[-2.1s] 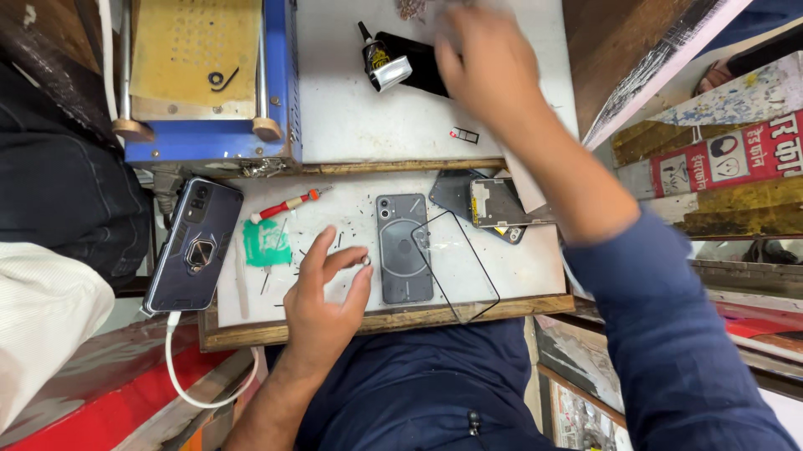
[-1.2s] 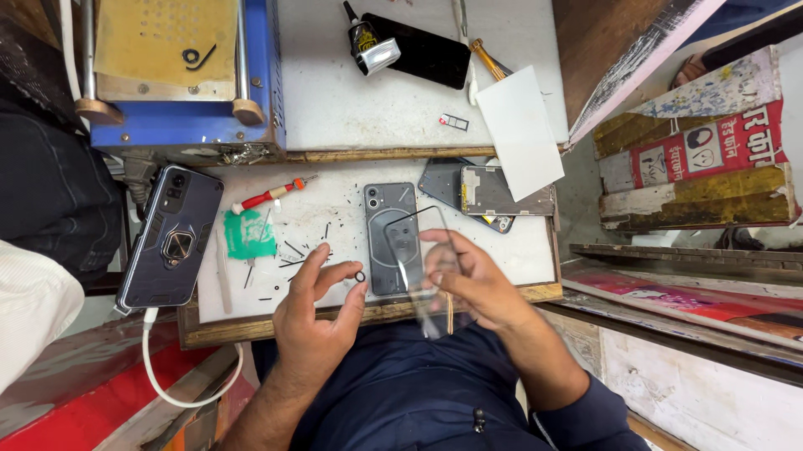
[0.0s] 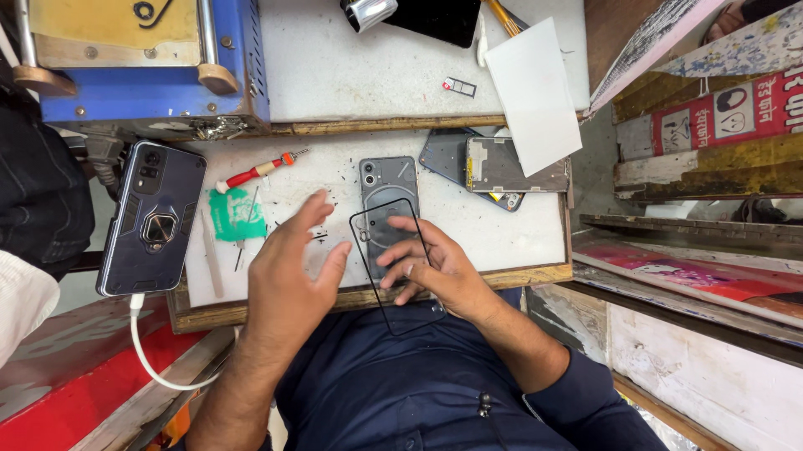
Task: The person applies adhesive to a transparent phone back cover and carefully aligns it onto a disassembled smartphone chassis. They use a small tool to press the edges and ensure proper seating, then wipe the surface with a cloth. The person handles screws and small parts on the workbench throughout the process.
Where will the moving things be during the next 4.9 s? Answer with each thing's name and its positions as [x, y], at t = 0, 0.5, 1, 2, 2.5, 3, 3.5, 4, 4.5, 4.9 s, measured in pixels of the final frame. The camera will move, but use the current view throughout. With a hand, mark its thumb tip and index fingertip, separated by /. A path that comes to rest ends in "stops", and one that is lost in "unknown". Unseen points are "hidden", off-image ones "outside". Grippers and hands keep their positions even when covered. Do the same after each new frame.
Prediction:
transparent phone back cover: [397, 266] [396, 267] [396, 266] [396, 265] [394, 266] [397, 264] [399, 261] [398, 258] [420, 245] [415, 241]
small black camera lens ring: [364, 236] [364, 238] [366, 237] [370, 236] [371, 233] [372, 231] [375, 226] [374, 218] [392, 210] [387, 212]
small black camera lens ring: [144, 10] [144, 10] [144, 10] [144, 10] [144, 10] [144, 10] [144, 10] [144, 10] [251, 128] [305, 188]
thin black strip: [161, 14] [161, 14] [161, 14] [161, 14] [161, 14] [161, 14] [161, 14] [161, 14] outside [262, 120]
left hand: [347, 247]/[326, 201] [353, 239]/[353, 222] [357, 238]/[361, 235] [358, 236]/[365, 230] [365, 236]/[369, 228] [357, 236]/[364, 229] [340, 248]/[337, 264] [134, 74]/[121, 47] [134, 17]/[109, 16] [223, 143]/[226, 127]
right hand: [406, 266]/[392, 220] [407, 269]/[395, 222] [405, 269]/[395, 223] [404, 268]/[395, 225] [403, 272]/[394, 227] [407, 266]/[395, 224] [408, 257]/[396, 220] [404, 248]/[392, 209] [433, 248]/[426, 203] [435, 259]/[447, 204]

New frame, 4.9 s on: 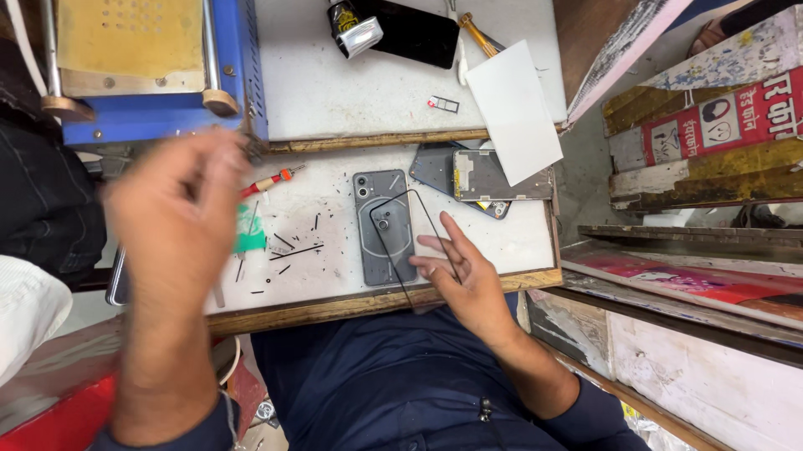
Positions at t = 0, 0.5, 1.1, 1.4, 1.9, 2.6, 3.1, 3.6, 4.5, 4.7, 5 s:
transparent phone back cover: [409, 251] [407, 251] [398, 239] stops
small black camera lens ring: [298, 196] [351, 252] [376, 271] [379, 273] [383, 273] [384, 283] [388, 282] [395, 283] [370, 293] [370, 293] [363, 293]
thin black strip: [259, 136] [349, 238] hidden hidden hidden hidden [372, 284] [330, 279] [254, 270] stops
left hand: [225, 162]/[228, 147] [341, 255]/[344, 236] [368, 269]/[366, 261] [371, 269]/[368, 263] [374, 275]/[368, 264] [375, 277]/[370, 272] [364, 276]/[364, 275] [261, 263]/[258, 249] [364, 304]/[372, 287] [363, 300]/[372, 287] [351, 291]/[356, 285]
right hand: [430, 269]/[441, 216] [425, 274]/[422, 242] [384, 277]/[388, 267] [383, 278]/[389, 269] [389, 277]/[393, 266] [389, 288]/[393, 280] [395, 288]/[396, 280] [400, 285]/[400, 278] [366, 304]/[371, 294] stops

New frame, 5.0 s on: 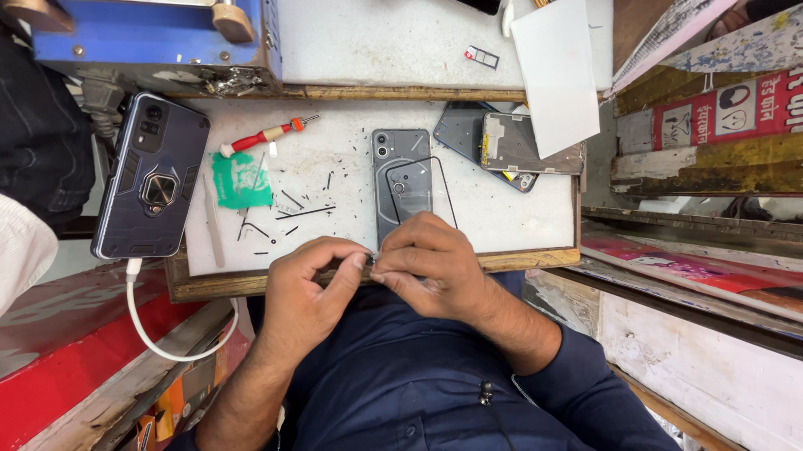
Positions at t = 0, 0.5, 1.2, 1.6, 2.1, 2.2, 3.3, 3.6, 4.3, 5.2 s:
small black camera lens ring: [370, 261] [332, 238] [356, 250] [359, 251] [312, 227] [311, 229] [352, 245] stops
left hand: [358, 258]/[362, 252] [327, 242]/[328, 236] [354, 248]/[345, 241] [355, 247]/[347, 241] [307, 230]/[304, 229] [308, 231]/[308, 231] [348, 248]/[338, 240] [353, 252]/[344, 239] [345, 247]/[340, 241] [345, 244]/[337, 242]
right hand: [378, 276]/[380, 267] [369, 265]/[376, 257] [364, 254]/[364, 250] [368, 253]/[369, 255] [366, 248]/[369, 244] [357, 240]/[362, 236] [356, 249]/[356, 236] [361, 247]/[361, 237] [371, 251]/[370, 241] [365, 253]/[363, 245]

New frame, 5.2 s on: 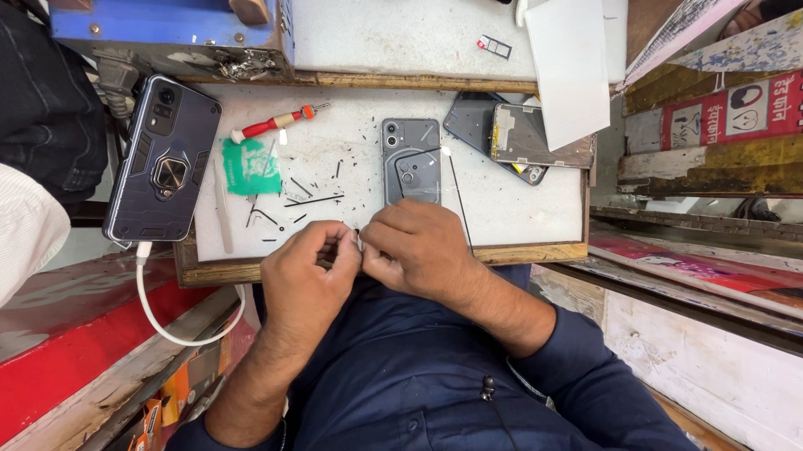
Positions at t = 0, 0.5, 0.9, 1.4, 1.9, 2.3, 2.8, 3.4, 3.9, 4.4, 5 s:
small black camera lens ring: [358, 234] [360, 234] [362, 238] [353, 233] [363, 233] [367, 226] [363, 227] [365, 229] [371, 227] stops
left hand: [351, 235]/[343, 232] [355, 239]/[346, 236] [355, 241]/[348, 238] [346, 236]/[344, 237] [359, 236]/[349, 233] [361, 232]/[351, 229] [358, 232]/[360, 232] [359, 233]/[363, 235] [367, 232]/[360, 229] stops
right hand: [371, 244]/[370, 235] [367, 237]/[367, 226] [370, 239]/[370, 228] [371, 241]/[371, 232] [370, 235]/[370, 225] [379, 229]/[379, 221] [373, 232]/[373, 224] [379, 237]/[371, 225] [381, 235]/[379, 223] [380, 225]/[379, 218] [380, 229]/[380, 222]

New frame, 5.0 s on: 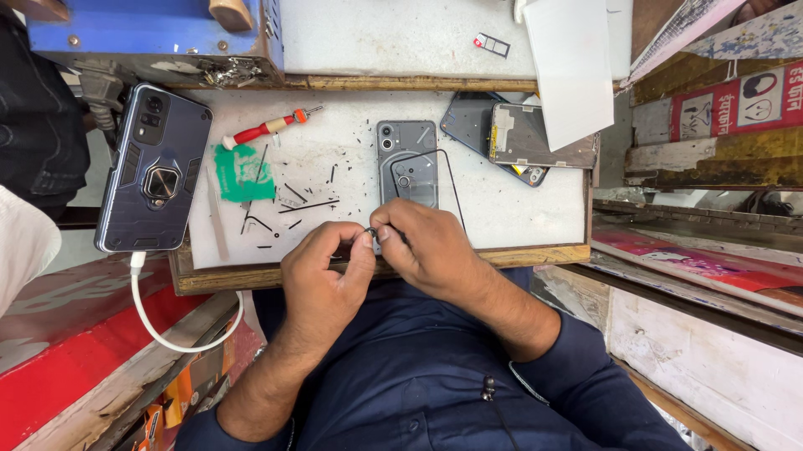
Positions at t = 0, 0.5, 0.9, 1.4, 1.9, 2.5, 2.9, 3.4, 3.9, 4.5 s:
small black camera lens ring: [371, 232] [374, 231] [368, 228] [370, 228] [366, 238] [361, 234] [368, 235] [371, 237] [359, 229] [344, 232]
left hand: [366, 237]/[360, 233] [371, 238]/[364, 234] [366, 234]/[358, 230] [367, 236]/[357, 233] [359, 245]/[353, 240] [354, 239]/[354, 237] [361, 240]/[353, 239] [368, 243]/[356, 240] [354, 238]/[343, 235] [338, 237]/[333, 235]
right hand: [379, 232]/[379, 225] [382, 230]/[381, 225] [381, 234]/[377, 222] [383, 235]/[387, 230] [377, 245]/[376, 232] [374, 243]/[371, 228] [378, 240]/[376, 230] [378, 241]/[378, 230] [391, 250]/[392, 247] [366, 246]/[359, 231]

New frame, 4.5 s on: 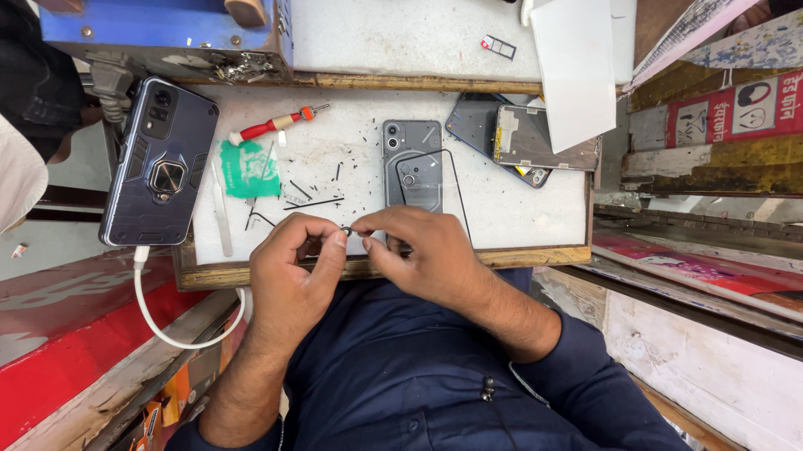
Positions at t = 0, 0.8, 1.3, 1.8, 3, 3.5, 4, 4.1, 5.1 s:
small black camera lens ring: [346, 231] [366, 236] [354, 237] [370, 239] [352, 226] [354, 220] [351, 175] [380, 115] [438, 0]
left hand: [341, 235]/[335, 233] [361, 243]/[349, 241] [346, 238]/[343, 237] [365, 251]/[363, 232] [354, 235]/[346, 217] [357, 227]/[347, 211] [352, 185]/[338, 168] [380, 127]/[370, 109] [440, 9]/outside
right hand: [368, 245]/[361, 230] [374, 239]/[374, 229] [388, 236]/[392, 234] [380, 240]/[376, 241] [424, 207]/[415, 213] outside outside outside outside

